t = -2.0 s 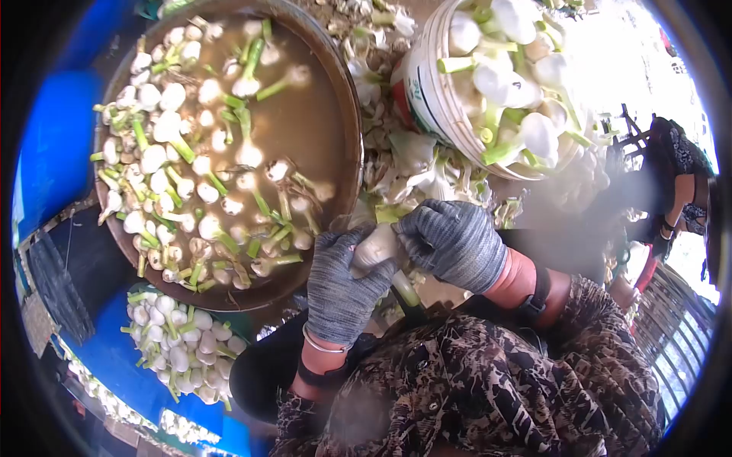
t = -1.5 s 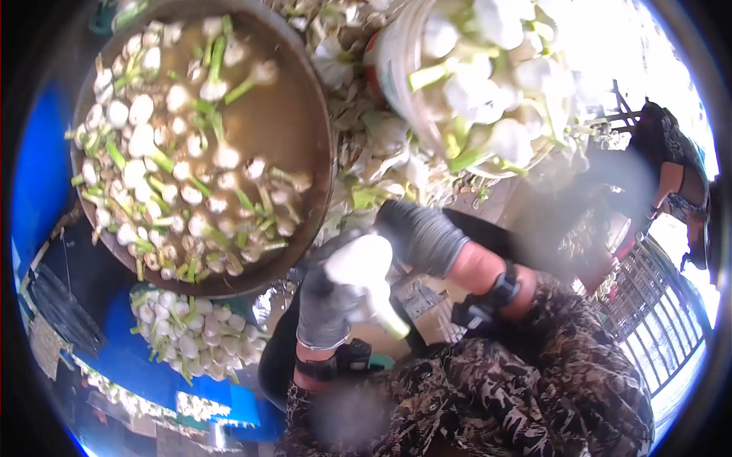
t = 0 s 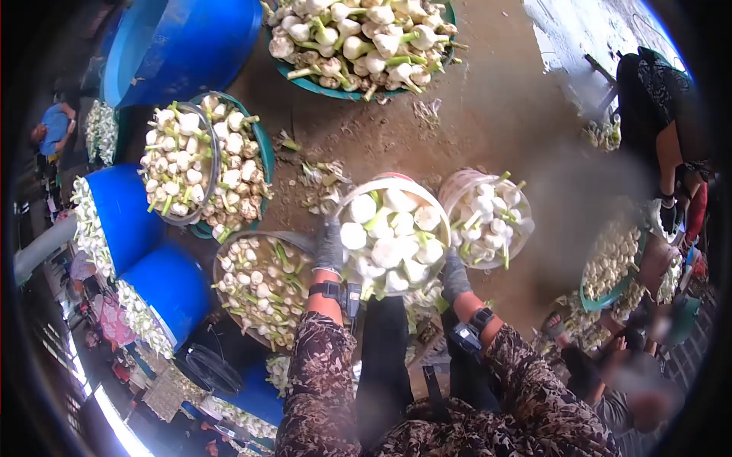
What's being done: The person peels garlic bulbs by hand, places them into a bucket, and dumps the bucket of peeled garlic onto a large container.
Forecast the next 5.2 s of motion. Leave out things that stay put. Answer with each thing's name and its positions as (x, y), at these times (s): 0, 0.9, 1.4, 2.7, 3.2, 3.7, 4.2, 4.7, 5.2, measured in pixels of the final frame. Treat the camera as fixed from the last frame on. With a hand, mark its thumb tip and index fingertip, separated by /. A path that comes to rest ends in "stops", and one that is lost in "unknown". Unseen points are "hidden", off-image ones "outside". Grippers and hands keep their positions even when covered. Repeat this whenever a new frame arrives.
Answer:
white plastic bucket with red and green label: (391, 236) (288, 336) (136, 271) hidden hidden hidden hidden hidden hidden
batch of peeled garlic bulbs: (391, 240) (260, 361) (75, 296) hidden hidden hidden hidden hidden hidden
left hand: (333, 218)/(333, 216) (192, 318)/(214, 306) (69, 273)/(87, 257) unknown
right hand: (450, 248)/(438, 252) (402, 341)/(402, 339) (149, 161)/(267, 172) unknown

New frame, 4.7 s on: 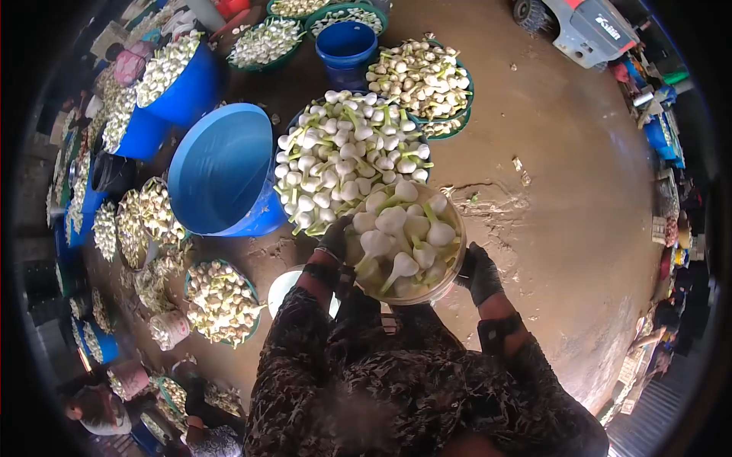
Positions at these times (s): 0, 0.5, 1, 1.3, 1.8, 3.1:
white plastic bucket with red and green label: (407, 246) (398, 216) (391, 208) (380, 201) (382, 180) (417, 218)
batch of peeled garlic bulbs: (404, 238) (391, 211) (388, 204) (372, 182) (354, 148) (372, 178)
left hand: (355, 219)/(365, 214) (341, 207)/(353, 203) (340, 213)/(352, 211) (332, 200)/(348, 201) (358, 164)/(349, 158) (348, 160)/(345, 144)
right hand: (472, 243)/(458, 247) (460, 193)/(447, 204) (415, 179)/(428, 165) (398, 135)/(404, 137) (387, 122)/(394, 123) (486, 204)/(482, 207)

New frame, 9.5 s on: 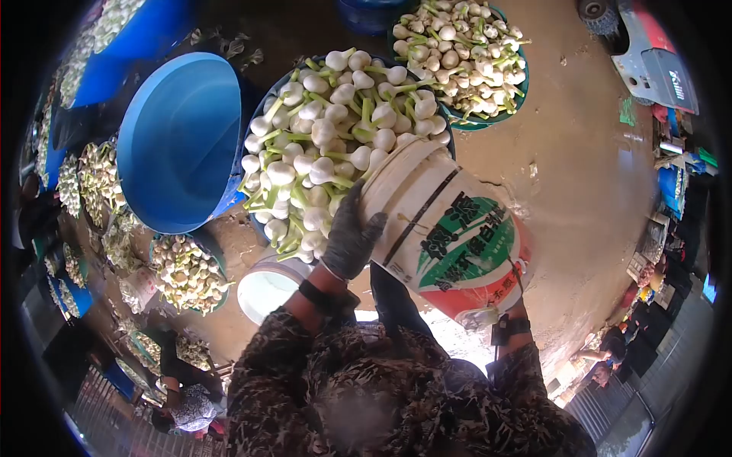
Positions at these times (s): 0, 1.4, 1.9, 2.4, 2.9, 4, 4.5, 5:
white plastic bucket with red and green label: (446, 234) (449, 228) (451, 232) (468, 221) (490, 199) (510, 191) (502, 184) (499, 193)
batch of peeled garlic bulbs: (355, 154) (336, 154) (346, 163) (364, 185) (419, 191) (425, 189) (367, 185) hidden
left hand: (371, 212)/(356, 186) (387, 240)/(371, 212) (372, 218)/(360, 195) (327, 138)/(320, 114) (386, 216)/(388, 187) (502, 225)/(503, 214) (469, 214)/(461, 189) (376, 160)/(355, 129)

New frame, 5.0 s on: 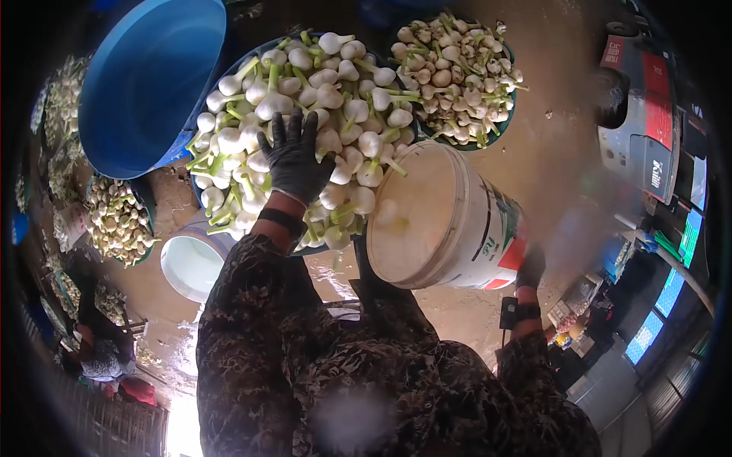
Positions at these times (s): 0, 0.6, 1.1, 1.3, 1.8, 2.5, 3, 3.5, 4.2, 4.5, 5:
white plastic bucket with red and green label: (444, 219) (480, 229) (497, 231) (494, 239) (491, 237) (476, 230) (471, 236) (453, 260) (409, 308) (368, 322) (337, 349)
garlic bulb with green stem: hidden hidden hidden hidden hidden hidden (358, 73) (332, 162) (244, 286) (288, 206) (236, 326)
left hand: (335, 159)/(325, 120) (456, 266)/(449, 269) (492, 302)/(481, 293) (499, 269)/(497, 256) (419, 63)/(411, 48) (342, 74)/(344, 71) (326, 73)/(329, 70) (299, 178)/(305, 171) (230, 290)/(233, 285) (273, 222)/(276, 216) (215, 321)/(222, 317)
right hand: (534, 243)/(529, 244) (563, 261)/(555, 267) (513, 274)/(517, 269) (496, 293)/(493, 287) (489, 283)/(487, 277) (482, 274)/(482, 267) (480, 278)/(482, 269) (462, 295)/(464, 288) (430, 332)/(432, 326) (404, 339)/(408, 331) (378, 365)/(386, 353)

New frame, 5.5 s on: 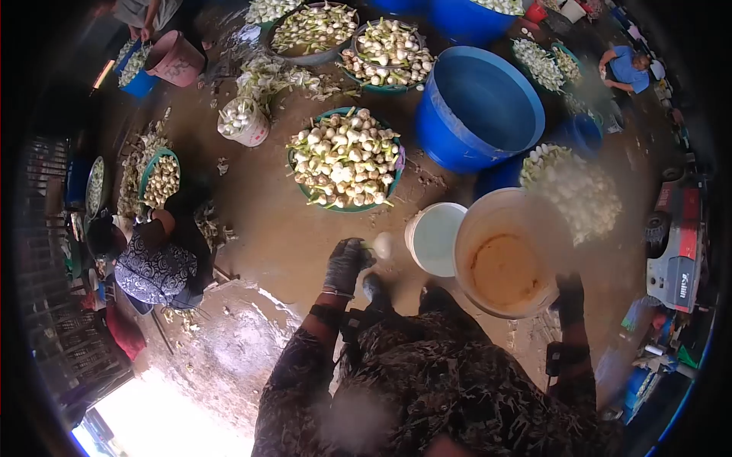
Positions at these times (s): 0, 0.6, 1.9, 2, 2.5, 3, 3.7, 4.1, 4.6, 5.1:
white plastic bucket with red and green label: (512, 254) (340, 162) (300, 77) (304, 79) (308, 78) (300, 70) stops
garlic bulb with green stem: (382, 246) (277, 155) (203, 89) (206, 83) (231, 79) (235, 69) (211, 31) (183, 26) (168, 30) (167, 36)
left hand: (357, 242)/(364, 242) (255, 163)/(259, 161) (203, 82)/(208, 83) (205, 77)/(210, 79) (230, 75)/(236, 76) (236, 71)/(244, 73) (209, 33)/(214, 32) (178, 25)/(188, 25) (164, 32)/(175, 32) (163, 31)/(174, 29)
right hand: (558, 275)/(558, 274) (370, 158)/(384, 153) (294, 73)/(301, 78) (300, 73)/(309, 78) (310, 64)/(317, 68) (230, 63)/(238, 61) (215, 26)/(218, 25) (206, 23)/(209, 25) (175, 21)/(176, 19) (173, 31)/(177, 32)

